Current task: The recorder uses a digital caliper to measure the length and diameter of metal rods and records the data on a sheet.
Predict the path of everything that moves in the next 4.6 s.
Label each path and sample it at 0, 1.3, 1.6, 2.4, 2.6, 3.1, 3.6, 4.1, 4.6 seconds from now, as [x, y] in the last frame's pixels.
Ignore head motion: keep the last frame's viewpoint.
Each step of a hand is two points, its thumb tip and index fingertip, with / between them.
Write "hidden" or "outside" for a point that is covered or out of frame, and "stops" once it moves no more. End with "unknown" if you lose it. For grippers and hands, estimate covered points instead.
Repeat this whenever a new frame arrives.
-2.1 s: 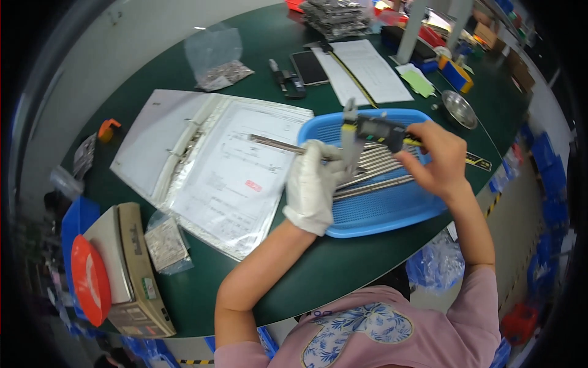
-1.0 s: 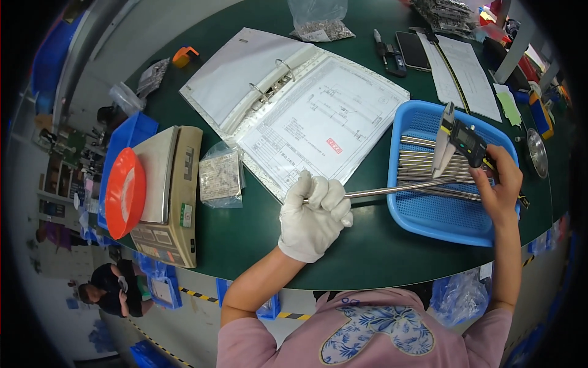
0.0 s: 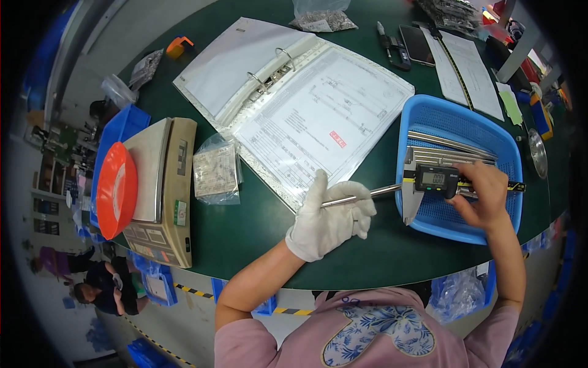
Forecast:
short digital caliper: [448, 181] [392, 215] [390, 215] [389, 214] [392, 218] [441, 133] [418, 137] [442, 131] [437, 132]
steel rod: [379, 191] [387, 181] [385, 183] [389, 181] [393, 182] [376, 180] [368, 179] [307, 190] [289, 217]
left hand: [315, 170]/[368, 192] [298, 165]/[364, 189] [299, 166]/[366, 192] [300, 165]/[359, 194] [302, 166]/[357, 195] [273, 163]/[329, 191] [338, 161]/[372, 175] [271, 158]/[306, 198] [336, 186]/[334, 206]
right hand: [447, 196]/[461, 167] [402, 230]/[424, 200] [402, 230]/[421, 197] [405, 223]/[421, 203] [403, 229]/[428, 204] [441, 148]/[455, 143] [420, 157]/[436, 154] [441, 153]/[451, 152] [441, 153]/[452, 153]

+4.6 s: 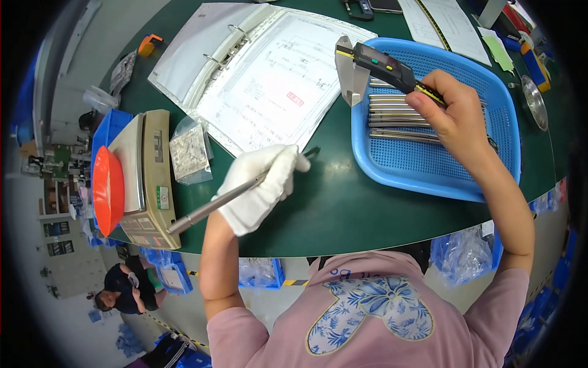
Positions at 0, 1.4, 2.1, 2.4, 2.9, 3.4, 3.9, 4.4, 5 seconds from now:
short digital caliper: [401, 76] [380, 165] [380, 165] [377, 165] [378, 166] [384, 175] [401, 122] [398, 125] [396, 126]
steel rod: [246, 187] [232, 168] [236, 169] [237, 168] [238, 167] [239, 171] [239, 167] [246, 170] [247, 169]
left hand: [288, 149]/[296, 171] [257, 139]/[290, 149] [262, 143]/[294, 154] [261, 143]/[291, 155] [265, 143]/[292, 156] [286, 148]/[309, 160] [269, 147]/[300, 166] [280, 154]/[301, 179] [281, 152]/[302, 177]
right hand: [407, 98]/[424, 99] [395, 181]/[409, 149] [396, 179]/[410, 149] [399, 177]/[411, 153] [395, 178]/[415, 155] [395, 184]/[419, 158] [410, 141]/[422, 110] [404, 140]/[422, 112] [404, 142]/[423, 115]

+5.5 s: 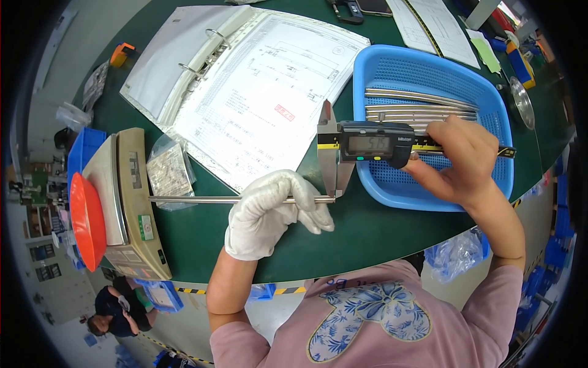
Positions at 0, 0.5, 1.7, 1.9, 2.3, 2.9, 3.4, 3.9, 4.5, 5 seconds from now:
short digital caliper: [397, 145] [394, 146] [423, 94] [429, 84] [467, 61] [341, 148] [338, 152] [341, 155] [335, 164] [336, 193]
steel rod: [242, 200] [244, 199] [260, 202] [244, 227] [351, 188] [352, 194] [351, 196] [352, 197] [346, 202] [375, 194]
left hand: [277, 180]/[299, 205] [278, 178]/[304, 211] [211, 191]/[246, 210] [154, 202]/[185, 238] [311, 179]/[342, 194] [336, 179]/[366, 198] [341, 185]/[367, 202] [339, 187]/[367, 202] [335, 196]/[364, 198] [341, 212]/[356, 208]
right hand: [405, 160]/[434, 138] [403, 163]/[436, 143] [432, 116]/[441, 101] [438, 111]/[447, 95] [466, 91]/[473, 71] [357, 160]/[359, 123] [352, 168]/[362, 131] [347, 174]/[376, 142] [348, 179]/[380, 152] [356, 201]/[372, 165]

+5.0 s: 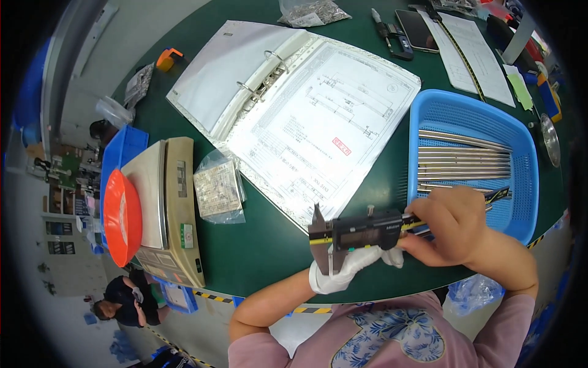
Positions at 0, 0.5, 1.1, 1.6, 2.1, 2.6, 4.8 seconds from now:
short digital caliper: [386, 229] [385, 240] [385, 229] [383, 230] [383, 232] [380, 234] [513, 101]
left hand: [384, 245]/[396, 242] [381, 253]/[398, 245] [378, 257]/[397, 242] [368, 250]/[373, 228] [366, 249]/[371, 229] [369, 252]/[370, 224] [344, 199]/[363, 239]

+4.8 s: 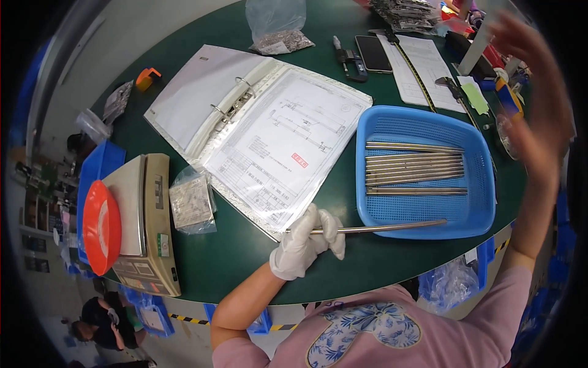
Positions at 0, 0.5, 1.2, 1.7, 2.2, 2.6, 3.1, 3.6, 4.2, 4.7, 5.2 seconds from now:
short digital caliper: [459, 99] [459, 99] [459, 99] [459, 99] [459, 99] [459, 99] [459, 99] [457, 82] [414, 55] [379, 39] [386, 36]
steel rod: [366, 229] [391, 209] [435, 187] [291, 104] stops
blue plastic basket: [424, 173] [424, 173] [424, 173] [425, 169] [367, 133] [276, 97] [294, 104] stops
left hand: [304, 203]/[325, 237] [386, 208]/[389, 231] [409, 156]/[417, 165] [373, 179]/[360, 159] [279, 147]/[268, 126] [211, 147]/[202, 127] [232, 171]/[223, 166] [228, 210]/[196, 201] [380, 184]/[383, 172] [369, 190]/[368, 175] [354, 201]/[356, 188]

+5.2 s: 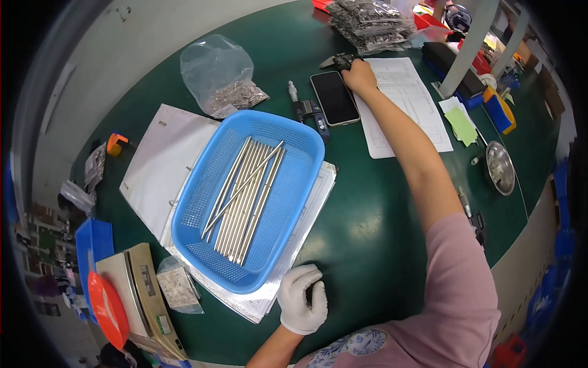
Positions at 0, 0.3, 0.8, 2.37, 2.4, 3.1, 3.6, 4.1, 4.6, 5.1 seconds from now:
short digital caliper: [345, 63] [329, 69] [328, 70] [344, 94] stops
white record sheets: [404, 107] [404, 107] [404, 107] [420, 96] [424, 98] [418, 301] [366, 275] stops
slim pen: [481, 137] [481, 137] [481, 137] [481, 137] [481, 137] [481, 137] [468, 119] [476, 125] [487, 136] [315, 288]
left hand: [318, 281]/[318, 274] [311, 283]/[311, 276] [311, 281]/[311, 275] [303, 260]/[306, 257] [303, 260]/[306, 257] [280, 291]/[251, 255] [293, 300]/[278, 284] [295, 295]/[281, 278] [230, 286]/[228, 273] [246, 301]/[283, 272]
right hand: [342, 71]/[353, 69] [329, 80]/[338, 75] [321, 80]/[333, 76] [396, 32]/[396, 31] [399, 28]/[398, 27] [404, 270]/[411, 254] [471, 129]/[470, 125] [472, 116]/[474, 109] [507, 156]/[504, 158] [353, 270]/[358, 262]

